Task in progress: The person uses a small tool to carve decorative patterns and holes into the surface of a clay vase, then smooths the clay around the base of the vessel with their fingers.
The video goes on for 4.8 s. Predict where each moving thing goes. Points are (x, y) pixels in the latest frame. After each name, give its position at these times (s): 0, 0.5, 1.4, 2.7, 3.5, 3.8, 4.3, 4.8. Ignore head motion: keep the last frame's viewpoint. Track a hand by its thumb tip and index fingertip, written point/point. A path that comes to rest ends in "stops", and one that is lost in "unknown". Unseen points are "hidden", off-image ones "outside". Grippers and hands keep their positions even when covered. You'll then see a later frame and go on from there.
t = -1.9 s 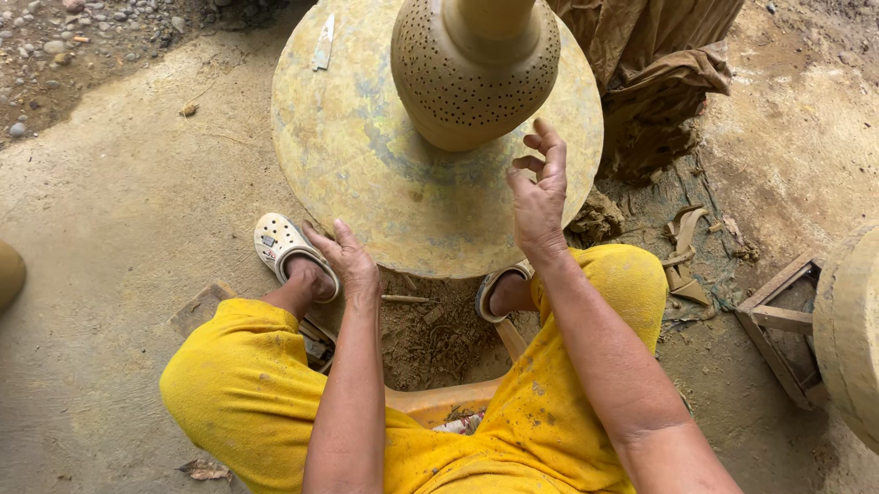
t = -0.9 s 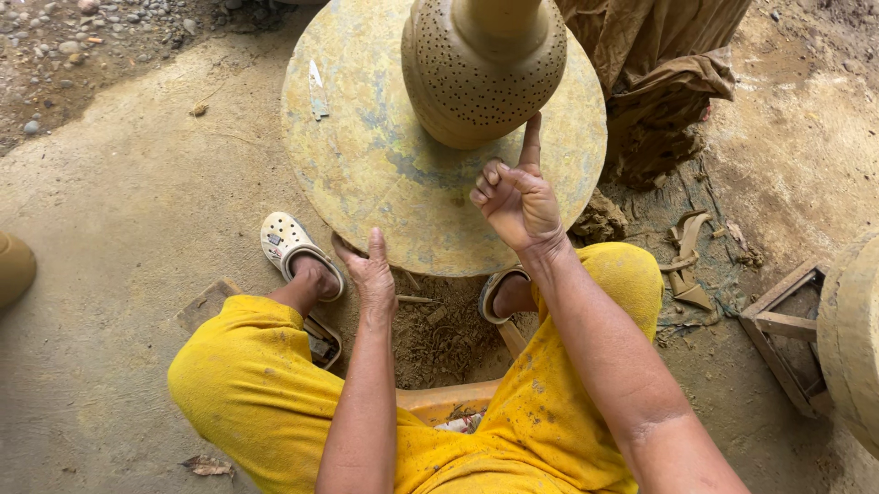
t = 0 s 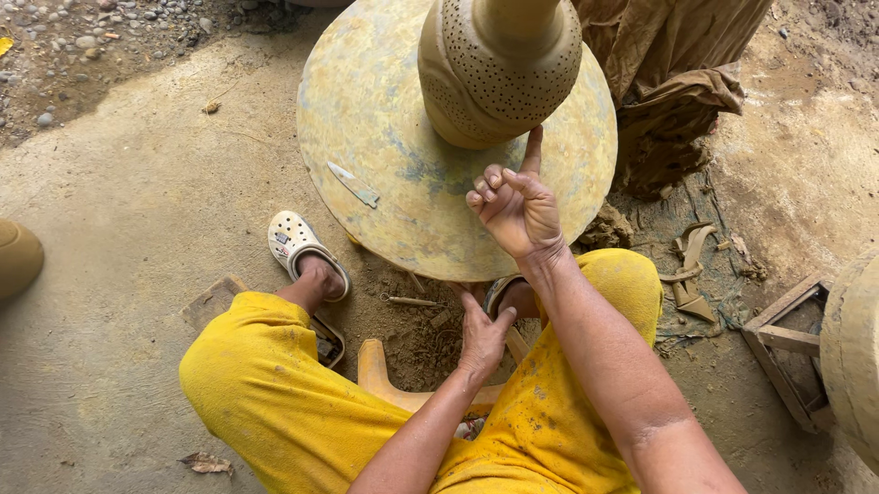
round pottery wheel: (456, 123) (455, 126) (453, 123) (493, 170) (489, 160) (476, 146) (469, 143) (465, 143)
clay vase with dotted pattern: (497, 63) (492, 64) (481, 60) (493, 86) (493, 80) (484, 64) (488, 61) (492, 62)
left hand: (514, 306)/(463, 282) (445, 307)/(432, 280) (512, 322)/(497, 287) (406, 317)/(381, 261) (481, 360)/(480, 313) (428, 340)/(414, 299) (428, 340)/(418, 298) (422, 339)/(410, 298)
right hand: (505, 173)/(530, 121) (524, 164)/(533, 114) (507, 157)/(560, 83) (550, 211)/(584, 152) (491, 201)/(517, 144) (476, 189)/(535, 125) (475, 185)/(542, 126) (492, 159)/(564, 98)

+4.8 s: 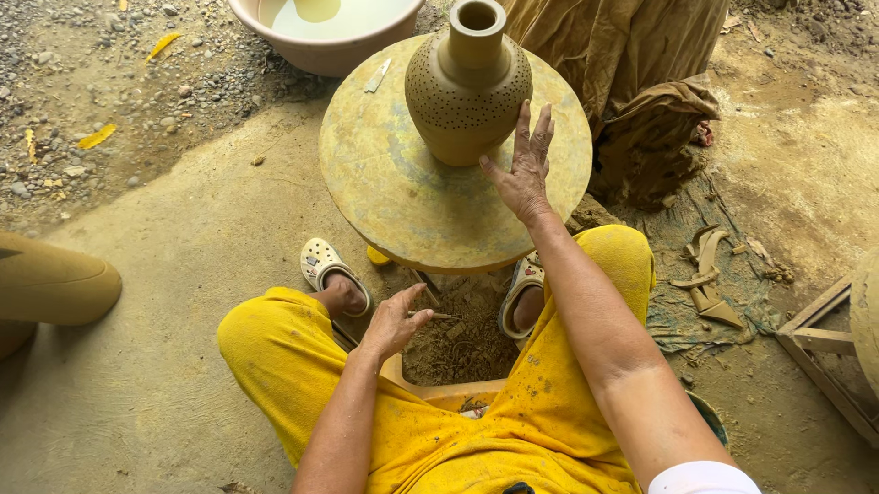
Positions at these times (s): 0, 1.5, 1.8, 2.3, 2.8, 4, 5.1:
left hand: (431, 314)/(422, 283) (405, 254)/(394, 235) (371, 216)/(339, 222) (383, 236)/(354, 239) (417, 248)/(379, 248) (369, 239)/(356, 239) (394, 232)/(361, 239)
right hand: (478, 160)/(524, 104) (505, 141)/(552, 99) (503, 141)/(533, 104) (484, 162)/(530, 114) (484, 153)/(531, 114) (515, 134)/(534, 104) (533, 108)/(528, 87)

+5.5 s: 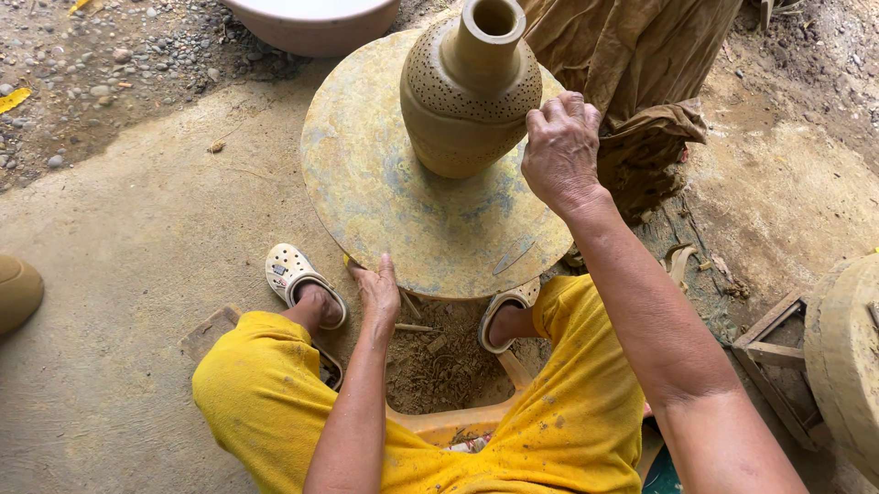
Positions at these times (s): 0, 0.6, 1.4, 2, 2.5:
clay vase with dotted pattern: (470, 92) (471, 95) (478, 104) (475, 107) (474, 110)
left hand: (385, 254)/(346, 259) (394, 264)/(348, 268) (443, 280)/(396, 291) (400, 289)/(375, 295) (376, 280)/(356, 275)
right hand: (539, 131)/(536, 125) (621, 83)/(544, 96) (605, 99)/(540, 113) (576, 109)/(538, 111) (568, 119)/(559, 99)

